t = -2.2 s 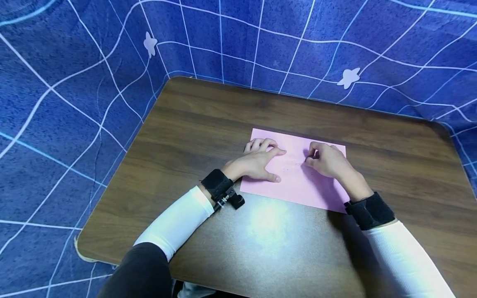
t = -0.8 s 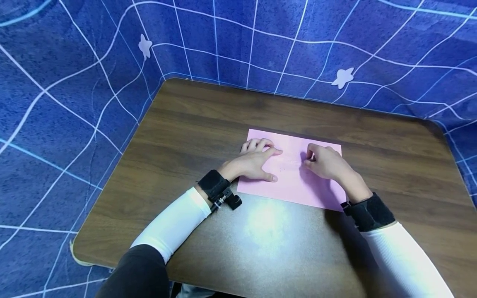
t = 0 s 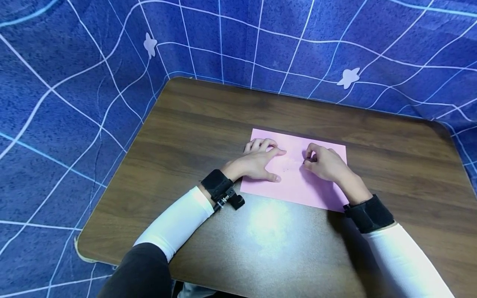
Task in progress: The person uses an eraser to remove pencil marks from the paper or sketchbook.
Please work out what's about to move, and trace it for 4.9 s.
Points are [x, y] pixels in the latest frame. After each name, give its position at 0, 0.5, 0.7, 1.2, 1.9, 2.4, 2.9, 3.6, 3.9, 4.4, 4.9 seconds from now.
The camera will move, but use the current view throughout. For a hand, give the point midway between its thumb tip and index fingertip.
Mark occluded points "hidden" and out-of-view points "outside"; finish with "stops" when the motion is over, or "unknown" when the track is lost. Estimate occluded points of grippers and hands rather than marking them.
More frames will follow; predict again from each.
small dark eraser: [308, 160] [313, 155] [293, 155] [301, 157] [300, 154] [291, 155] [303, 155] [287, 153] [289, 155] [305, 159] [311, 157]
right hand: [301, 162] [303, 157] [288, 155] [295, 159] [294, 156] [285, 156] [296, 158] [282, 154] [284, 158] [299, 162] [302, 160]

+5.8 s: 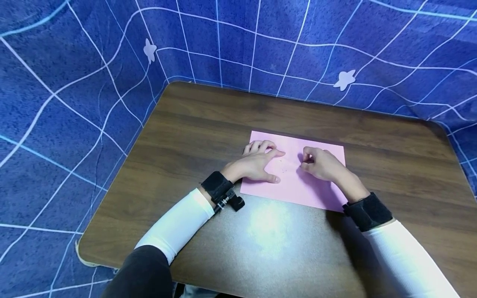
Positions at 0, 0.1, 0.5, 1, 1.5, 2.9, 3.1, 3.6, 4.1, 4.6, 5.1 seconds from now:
small dark eraser: [306, 161] [309, 162] [309, 162] [287, 161] [302, 163] [313, 173] [304, 168] [279, 168] [307, 157] [290, 153] [308, 153]
right hand: [299, 164] [302, 166] [303, 164] [281, 164] [297, 165] [305, 176] [296, 170] [274, 171] [300, 160] [285, 153] [300, 156]

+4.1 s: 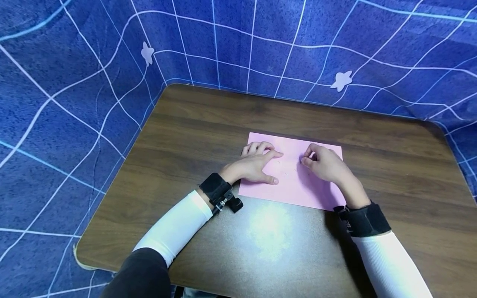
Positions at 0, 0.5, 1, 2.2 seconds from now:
small dark eraser: [305, 158] [288, 154] [306, 154] [295, 158]
right hand: [297, 161] [283, 154] [298, 157] [292, 157]

